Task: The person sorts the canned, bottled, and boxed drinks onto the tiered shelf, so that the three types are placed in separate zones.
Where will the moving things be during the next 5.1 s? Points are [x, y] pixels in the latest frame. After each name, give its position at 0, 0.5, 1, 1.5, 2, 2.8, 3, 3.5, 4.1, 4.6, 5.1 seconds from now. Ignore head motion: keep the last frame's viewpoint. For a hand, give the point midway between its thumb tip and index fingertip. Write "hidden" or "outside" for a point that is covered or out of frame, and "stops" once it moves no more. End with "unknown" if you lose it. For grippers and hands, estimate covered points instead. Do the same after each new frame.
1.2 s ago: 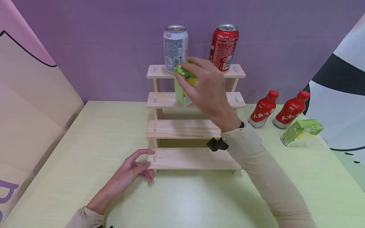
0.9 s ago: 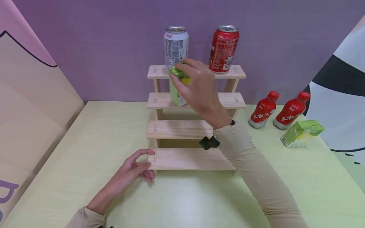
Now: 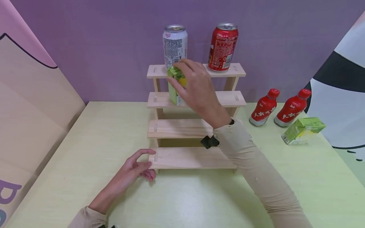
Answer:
right hand: [179, 74] [184, 79] [203, 97] [228, 105] [243, 114] [279, 110] [287, 111] [300, 117] [305, 124] stops

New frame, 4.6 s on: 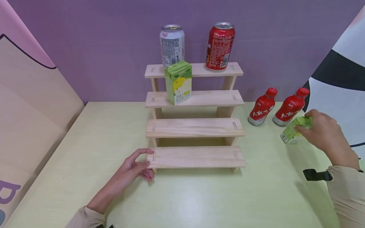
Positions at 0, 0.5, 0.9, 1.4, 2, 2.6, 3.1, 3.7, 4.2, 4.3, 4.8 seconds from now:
green juice carton: [297, 130] [297, 129] [295, 128] [294, 121] [291, 120] [284, 117] [279, 110] [264, 96] [244, 86] [241, 84] [225, 83]
right hand: [304, 124] [303, 123] [299, 122] [299, 116] [294, 110] [285, 108] [279, 101] [268, 86] [248, 75] [244, 73] [227, 71]

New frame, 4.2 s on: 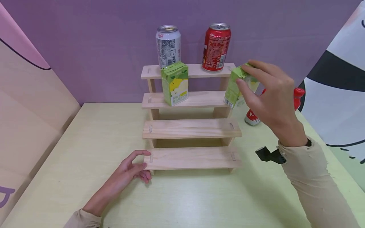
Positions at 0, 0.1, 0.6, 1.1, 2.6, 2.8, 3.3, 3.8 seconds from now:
green juice carton: [240, 87] [237, 85] [222, 84] [221, 84] [225, 83] stops
right hand: [244, 76] [240, 74] [223, 72] [225, 76] [245, 89] [249, 90] [256, 92] [263, 94]

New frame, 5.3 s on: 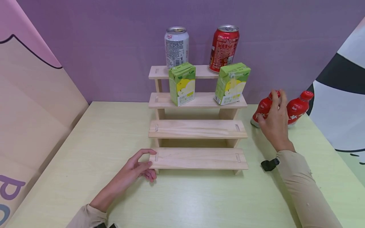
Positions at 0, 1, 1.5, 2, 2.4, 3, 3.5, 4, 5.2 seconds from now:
red drink bottle: [264, 108] [263, 108] [262, 109] [261, 109] [263, 108] [266, 107] [272, 104] [273, 103] [236, 106]
right hand: [268, 104] [266, 103] [266, 104] [263, 104] [265, 105] [269, 104] [275, 102] [277, 103] [240, 108]

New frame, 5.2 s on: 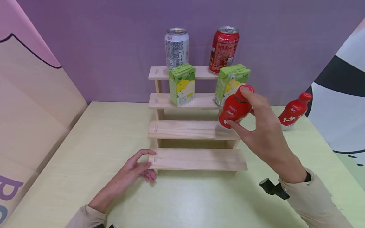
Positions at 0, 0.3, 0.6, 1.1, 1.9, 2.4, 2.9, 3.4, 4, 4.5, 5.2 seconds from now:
red drink bottle: [236, 107] [213, 109] [197, 109] [183, 111] stops
right hand: [240, 109] [218, 110] [201, 109] [186, 109] [186, 107] [187, 106] [202, 111] [227, 109] [260, 94] [279, 89] [296, 97]

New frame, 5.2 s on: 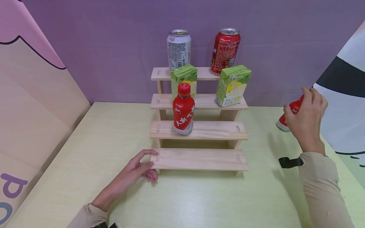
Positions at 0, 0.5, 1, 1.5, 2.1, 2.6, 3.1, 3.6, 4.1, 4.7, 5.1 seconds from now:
right hand: [297, 98] [298, 104] [298, 105] [299, 105] [299, 104] [299, 106] [294, 108] [290, 107] [285, 105] [283, 102] [281, 102]

